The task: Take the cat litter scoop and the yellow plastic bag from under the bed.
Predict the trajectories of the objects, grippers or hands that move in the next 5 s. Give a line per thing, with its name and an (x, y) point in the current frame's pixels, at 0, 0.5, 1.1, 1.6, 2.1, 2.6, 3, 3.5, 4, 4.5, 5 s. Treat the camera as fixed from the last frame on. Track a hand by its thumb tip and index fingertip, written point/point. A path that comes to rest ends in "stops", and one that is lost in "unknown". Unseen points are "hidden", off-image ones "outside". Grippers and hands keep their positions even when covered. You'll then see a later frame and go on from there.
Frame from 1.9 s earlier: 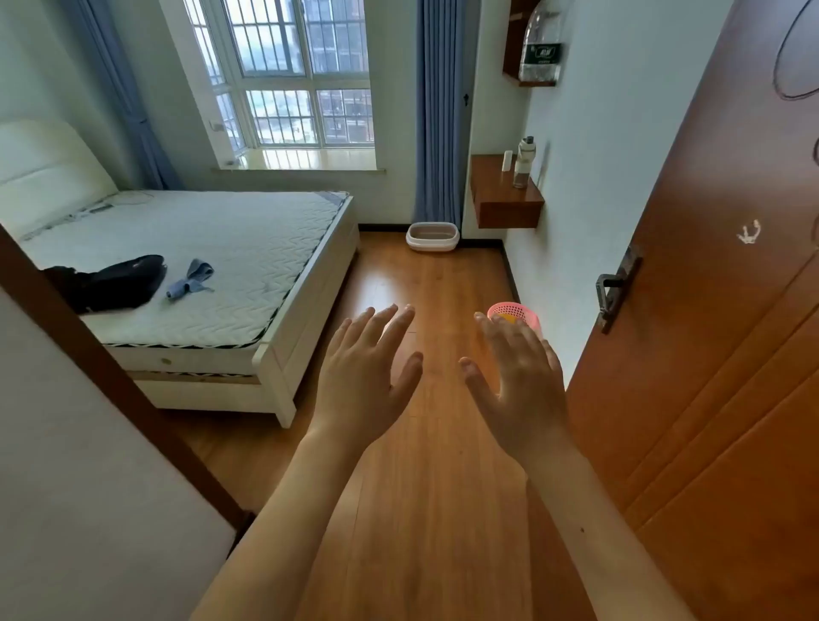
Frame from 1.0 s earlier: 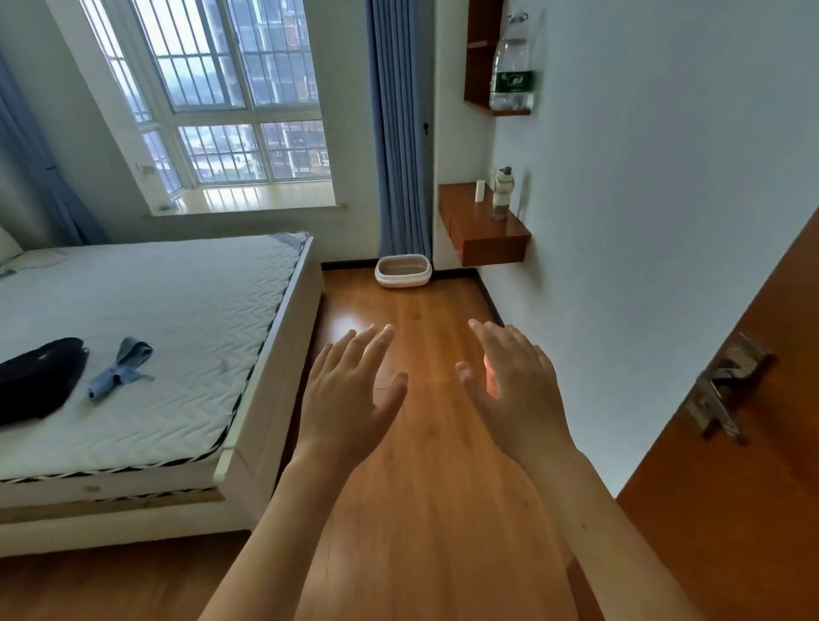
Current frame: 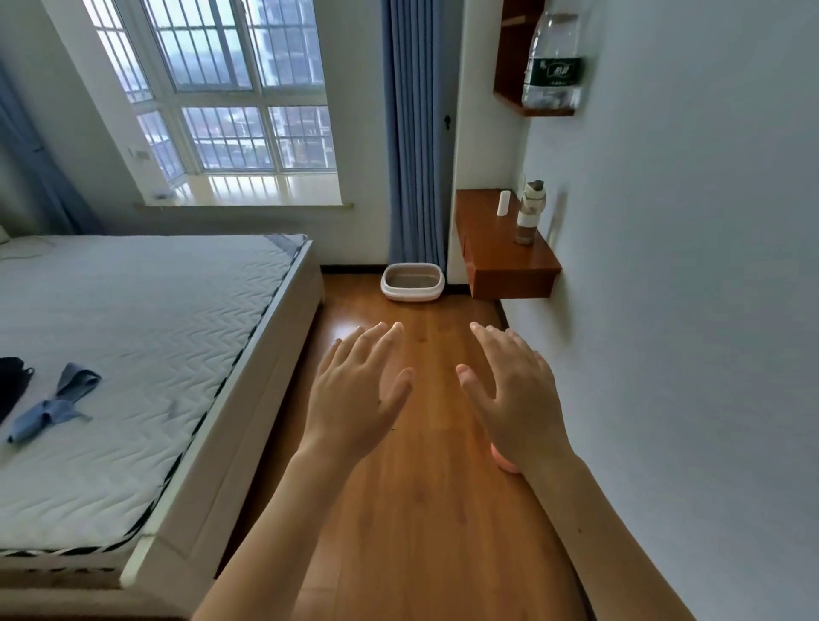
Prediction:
left hand: (411, 367)/(399, 325) (282, 317)/(275, 291) (9, 332)/outside outside outside outside outside outside outside outside outside
right hand: (458, 361)/(472, 325) (330, 308)/(340, 278) (76, 308)/(71, 278) outside outside outside outside outside outside outside outside

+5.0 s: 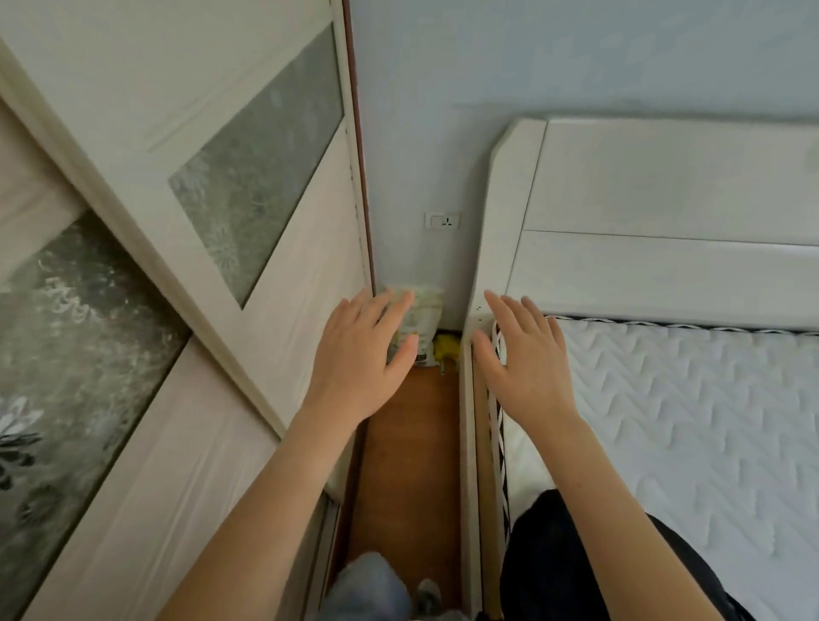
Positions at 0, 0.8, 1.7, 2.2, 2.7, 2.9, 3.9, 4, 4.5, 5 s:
left hand: (412, 332)/(406, 293) (423, 163)/(422, 153) (425, 277)/(422, 266) (423, 324)/(422, 314) (423, 337)/(423, 327) (424, 339)/(424, 328) (426, 339)/(426, 336) (427, 341)/(428, 339) (440, 365)/(440, 362) (441, 371)/(442, 371)
right hand: (480, 331)/(491, 292) (460, 168)/(470, 153) (439, 277)/(443, 265) (436, 327)/(444, 316) (433, 351)/(445, 340) (435, 356)/(447, 344) (435, 348)/(442, 342) (441, 344)/(445, 341) (442, 337)/(448, 324) (445, 337)/(450, 326)

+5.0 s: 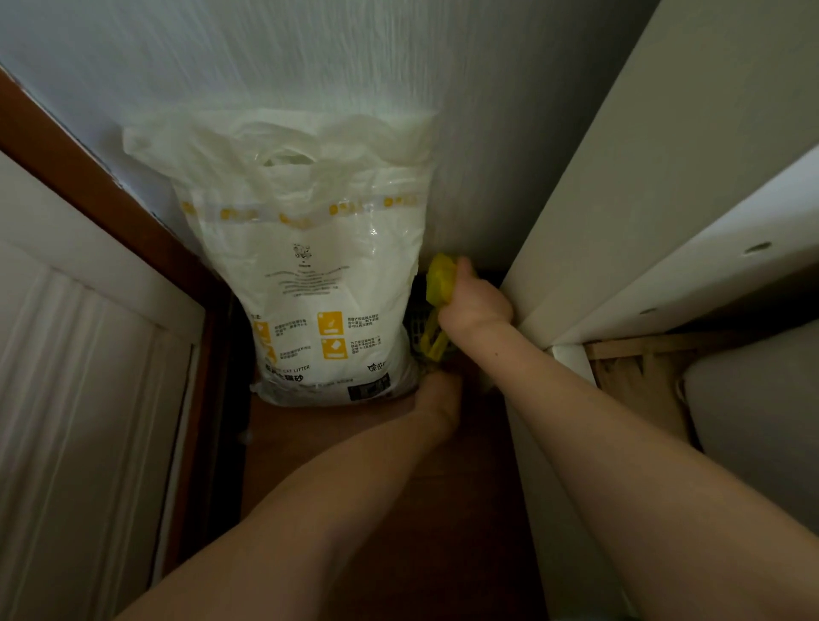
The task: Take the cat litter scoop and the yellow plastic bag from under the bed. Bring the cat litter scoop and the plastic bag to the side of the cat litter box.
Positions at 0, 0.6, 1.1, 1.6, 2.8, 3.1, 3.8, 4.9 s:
yellow plastic bag: (442, 287) (423, 262) hidden hidden hidden hidden hidden hidden
pale blue slotted litter scoop: (424, 332) (438, 356) hidden hidden hidden hidden hidden hidden
right hand: (449, 308)/(460, 263) (427, 286)/(457, 226) unknown

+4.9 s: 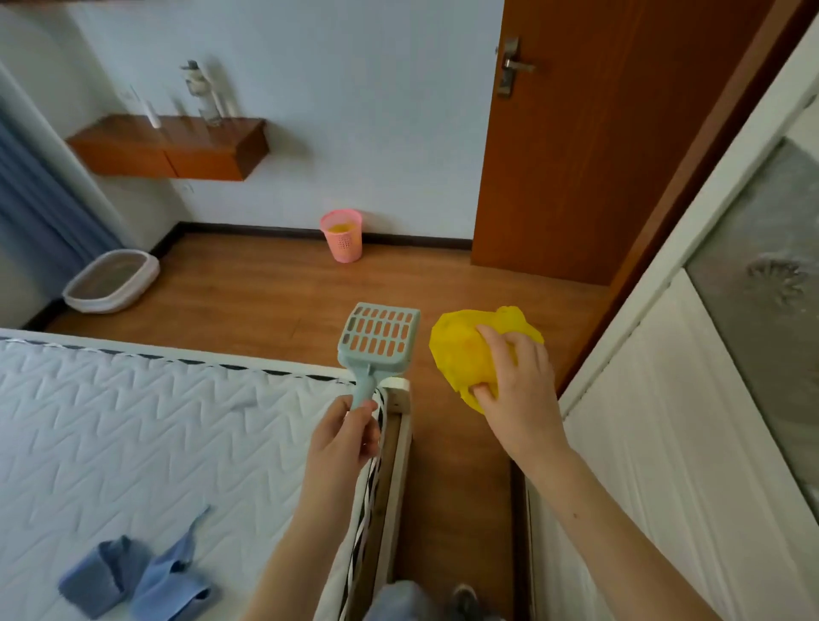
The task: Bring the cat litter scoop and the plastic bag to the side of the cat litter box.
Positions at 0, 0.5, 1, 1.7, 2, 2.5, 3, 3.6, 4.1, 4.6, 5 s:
yellow plastic bag: (477, 348) (458, 215) (425, 143) (327, 100) (271, 101) (190, 90) (137, 80) (81, 92) (20, 98) (15, 140) (51, 202)
pale blue slotted litter scoop: (376, 346) (393, 207) (373, 135) (297, 108) (241, 110) (159, 103) (113, 92) (52, 98) outside outside (22, 214)
left hand: (367, 405)/(380, 413) (390, 242)/(397, 246) (371, 158)/(378, 162) (311, 124)/(317, 124) (258, 125)/(265, 126) (178, 114)/(185, 121) (130, 102)/(138, 107) (71, 107)/(77, 109) outside/(3, 116) outside/(3, 151) (34, 218)/(41, 220)
right hand: (476, 384)/(485, 328) (458, 237)/(462, 198) (426, 161)/(426, 128) (337, 124)/(323, 94) (282, 127)/(266, 97) (204, 113)/(185, 87) (152, 102)/(131, 79) (98, 110)/(76, 92) (39, 114)/(19, 97) (31, 148)/(12, 138) (65, 207)/(48, 199)

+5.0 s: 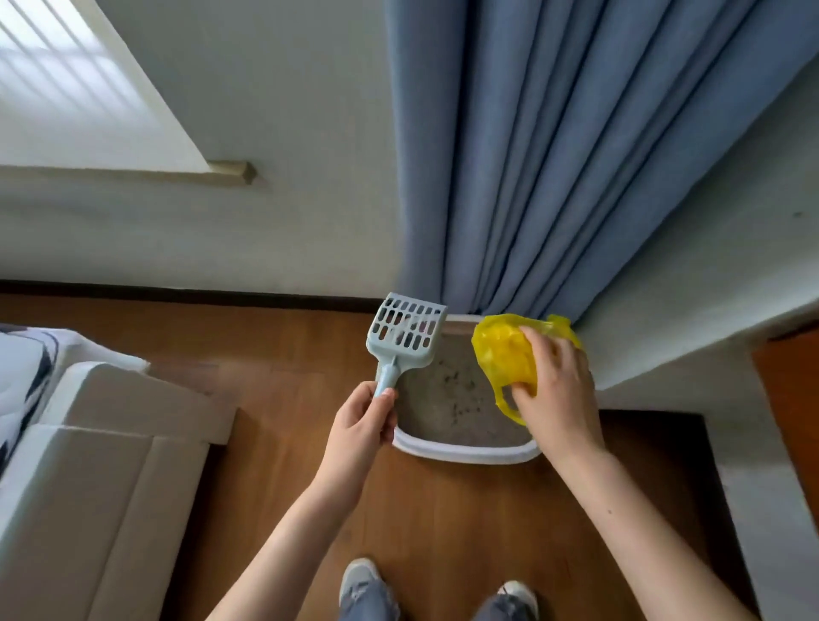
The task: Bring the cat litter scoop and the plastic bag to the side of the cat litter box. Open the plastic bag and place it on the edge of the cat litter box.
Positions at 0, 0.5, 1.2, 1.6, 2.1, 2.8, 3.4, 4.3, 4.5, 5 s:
yellow plastic bag: (512, 352) (463, 333) (395, 336) (331, 360) (340, 387) (344, 395) stops
pale blue slotted litter scoop: (403, 338) (416, 340) (356, 353) (296, 381) (301, 385) (429, 344) (438, 366) (483, 368) (447, 369) (435, 394)
left hand: (390, 391)/(397, 408) (405, 367)/(407, 377) (352, 375)/(356, 382) (296, 405)/(302, 409) (300, 408)/(307, 412) (431, 373)/(437, 374) (410, 376)/(414, 381) (422, 372)/(426, 379) (415, 370)/(419, 376) (404, 374)/(408, 381)
right hand: (516, 386)/(526, 329) (465, 355)/(464, 324) (399, 353)/(393, 328) (344, 374)/(330, 357) (348, 397)/(330, 373) (426, 357)/(418, 358) (449, 363)/(451, 371) (495, 361)/(498, 363) (461, 364)/(463, 362) (445, 389)/(449, 386)

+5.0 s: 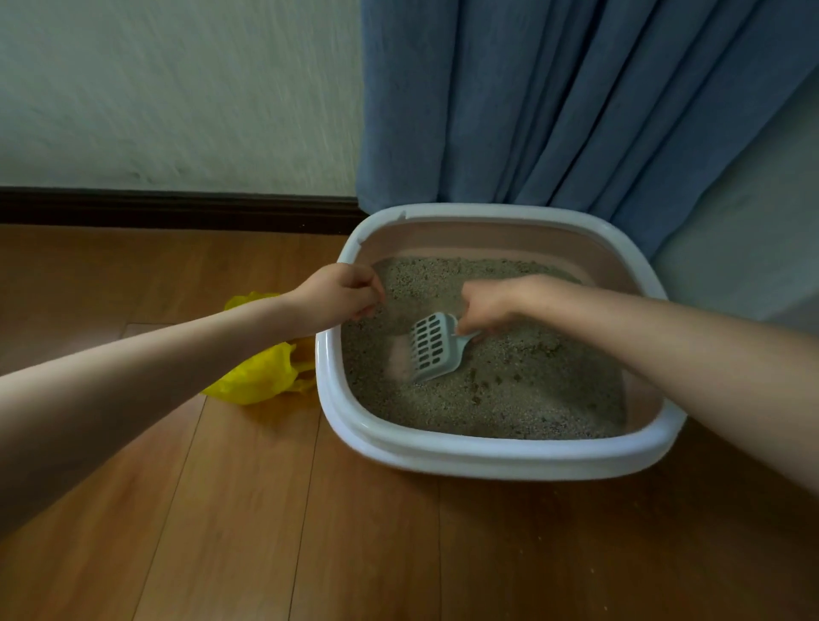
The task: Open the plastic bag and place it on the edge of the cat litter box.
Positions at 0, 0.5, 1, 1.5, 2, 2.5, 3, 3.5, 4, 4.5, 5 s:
pale blue slotted litter scoop: (439, 344) (536, 331) (437, 389) (553, 274) (622, 310) (573, 340) (623, 350) (494, 361) (562, 287) (496, 283) (433, 304)
left hand: (374, 294)/(383, 305) (412, 302)/(421, 316) (385, 299)/(392, 313) (421, 304)/(425, 319) (407, 308)/(409, 322) (394, 307)/(398, 323) (411, 311)/(415, 326) (409, 309)/(411, 324) (410, 341)/(428, 320) (393, 340)/(404, 323) (389, 336)/(389, 326)
right hand: (459, 333)/(467, 327) (552, 312)/(565, 304) (457, 370)/(472, 373) (586, 258)/(608, 269) (605, 292)/(611, 297) (569, 309)/(576, 310) (609, 315)/(616, 313) (526, 327)/(538, 334) (572, 265)/(566, 265) (519, 260)/(537, 268) (465, 292)/(466, 297)

